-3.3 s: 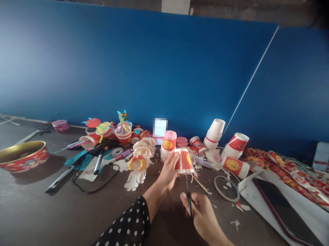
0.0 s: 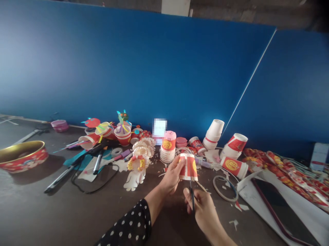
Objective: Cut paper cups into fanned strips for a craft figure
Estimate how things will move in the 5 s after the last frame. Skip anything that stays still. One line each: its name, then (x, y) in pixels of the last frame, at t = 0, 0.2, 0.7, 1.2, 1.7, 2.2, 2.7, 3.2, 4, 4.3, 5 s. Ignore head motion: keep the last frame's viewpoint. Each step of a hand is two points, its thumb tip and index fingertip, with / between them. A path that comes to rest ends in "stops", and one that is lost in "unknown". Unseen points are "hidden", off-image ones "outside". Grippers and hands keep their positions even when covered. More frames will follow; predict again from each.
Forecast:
red and white paper cup with cut strips: (188, 167) (188, 167) (188, 167) (187, 166) (187, 167) (186, 167) (182, 161) (179, 159) (183, 162) stops
black-handled scissors: (192, 191) (192, 191) (193, 190) (193, 190) (193, 190) (192, 191) (188, 193) (185, 196) (188, 194) stops
left hand: (186, 159)/(189, 156) (186, 159)/(189, 157) (186, 159)/(189, 156) (186, 159)/(189, 156) (184, 159)/(188, 160) (183, 160)/(187, 159) (177, 154)/(183, 155) (174, 152)/(180, 152) (179, 155)/(182, 153) (179, 154)/(182, 153) (180, 155)/(181, 151)
right hand: (183, 188)/(187, 207) (183, 189)/(188, 207) (184, 187)/(189, 207) (184, 187)/(190, 208) (184, 189)/(188, 208) (182, 189)/(185, 206) (179, 195)/(185, 214) (178, 196)/(186, 215) (179, 195)/(187, 215) (181, 194)/(185, 213) (180, 193)/(186, 212)

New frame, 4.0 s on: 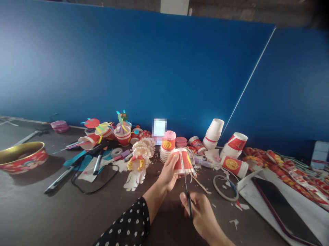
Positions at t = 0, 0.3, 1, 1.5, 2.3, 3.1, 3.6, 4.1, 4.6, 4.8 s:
red and white paper cup with cut strips: (182, 161) (183, 161) (183, 162) (188, 166) (189, 167) (189, 166) (186, 164) (182, 160) stops
left hand: (179, 154)/(182, 153) (179, 154)/(182, 153) (180, 155)/(181, 150) (185, 159)/(185, 152) (186, 160)/(186, 153) (186, 160)/(187, 153) (182, 157)/(181, 150) (179, 154)/(179, 149) stops
right hand: (179, 195)/(187, 214) (181, 194)/(186, 213) (180, 193)/(186, 212) (183, 189)/(188, 208) (184, 189)/(187, 206) (184, 187)/(189, 208) (184, 189)/(185, 207) (179, 194)/(187, 213) stops

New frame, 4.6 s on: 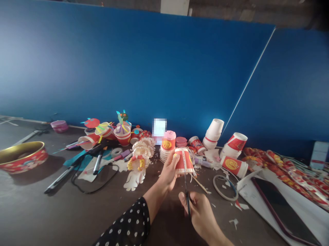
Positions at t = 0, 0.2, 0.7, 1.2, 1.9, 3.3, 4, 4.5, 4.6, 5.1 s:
red and white paper cup with cut strips: (183, 161) (183, 161) (183, 161) (187, 164) (189, 166) (189, 167) (187, 167) (182, 162) (179, 160) (179, 160)
black-handled scissors: (187, 194) (188, 194) (188, 194) (190, 193) (193, 190) (193, 189) (193, 190) (189, 193) (188, 194) (186, 196)
left hand: (179, 155)/(180, 149) (180, 155)/(179, 149) (180, 154)/(180, 150) (184, 158)/(181, 150) (186, 159)/(183, 151) (187, 160)/(184, 151) (182, 158)/(188, 159) (177, 154)/(183, 154) (175, 152)/(182, 153) (176, 153)/(181, 152)
right hand: (179, 193)/(188, 213) (179, 193)/(189, 213) (181, 193)/(187, 212) (182, 189)/(188, 209) (184, 188)/(189, 207) (184, 187)/(190, 206) (185, 188)/(188, 207) (182, 191)/(183, 209) (180, 193)/(183, 211) (178, 195)/(187, 213)

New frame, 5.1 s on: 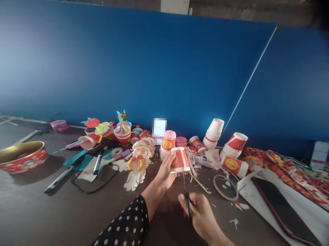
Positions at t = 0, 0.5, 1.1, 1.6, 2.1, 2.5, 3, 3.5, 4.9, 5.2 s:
red and white paper cup with cut strips: (179, 160) (181, 161) (181, 161) (181, 160) (187, 166) (186, 166) (186, 166) (187, 167) (181, 161) (180, 159)
black-handled scissors: (187, 195) (187, 195) (188, 194) (188, 194) (191, 193) (192, 192) (192, 192) (193, 191) (189, 193) (187, 195)
left hand: (176, 152)/(181, 152) (178, 153)/(181, 152) (177, 153)/(181, 152) (178, 153)/(179, 149) (184, 158)/(184, 151) (185, 158)/(185, 151) (184, 158)/(185, 151) (185, 159)/(186, 152) (176, 153)/(182, 153) (176, 152)/(179, 151)
right hand: (178, 195)/(187, 213) (179, 194)/(188, 213) (181, 193)/(187, 212) (180, 193)/(186, 212) (183, 189)/(186, 209) (183, 190)/(186, 209) (183, 189)/(186, 208) (183, 189)/(188, 208) (182, 192)/(183, 211) (179, 194)/(186, 215)

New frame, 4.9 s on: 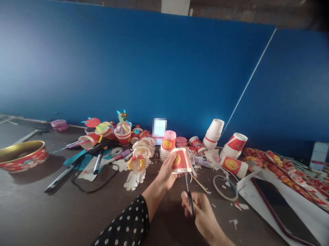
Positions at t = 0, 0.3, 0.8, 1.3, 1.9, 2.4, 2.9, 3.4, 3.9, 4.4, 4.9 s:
red and white paper cup with cut strips: (181, 161) (180, 159) (181, 161) (181, 161) (182, 161) (182, 161) (184, 163) (187, 166) stops
left hand: (176, 153)/(182, 153) (176, 152)/(179, 151) (178, 153)/(180, 151) (179, 153)/(181, 151) (179, 153)/(181, 151) (179, 153)/(181, 151) (181, 155)/(182, 150) (184, 158)/(187, 154) stops

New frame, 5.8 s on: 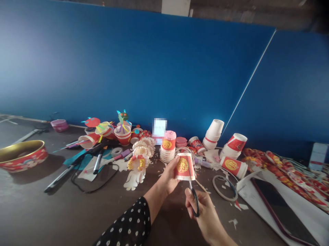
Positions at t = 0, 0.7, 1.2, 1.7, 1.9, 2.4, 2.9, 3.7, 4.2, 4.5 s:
red and white paper cup with cut strips: (185, 167) (179, 162) (177, 160) (178, 160) (179, 162) (179, 162) (180, 162) (182, 163) (184, 166) (184, 166)
black-handled scissors: (193, 191) (188, 194) (186, 196) (185, 196) (186, 196) (187, 195) (187, 195) (188, 195) (190, 193) (190, 193)
left hand: (179, 155)/(189, 157) (174, 151)/(183, 154) (171, 151)/(179, 151) (174, 150)/(180, 150) (175, 151)/(181, 151) (175, 152)/(181, 151) (175, 151)/(180, 151) (177, 153)/(179, 149) (181, 156)/(183, 151) (181, 155)/(183, 151)
right hand: (186, 189)/(188, 209) (181, 194)/(183, 211) (178, 195)/(185, 214) (178, 195)/(186, 214) (179, 194)/(186, 214) (178, 194)/(186, 214) (180, 194)/(185, 214) (180, 193)/(184, 213) stops

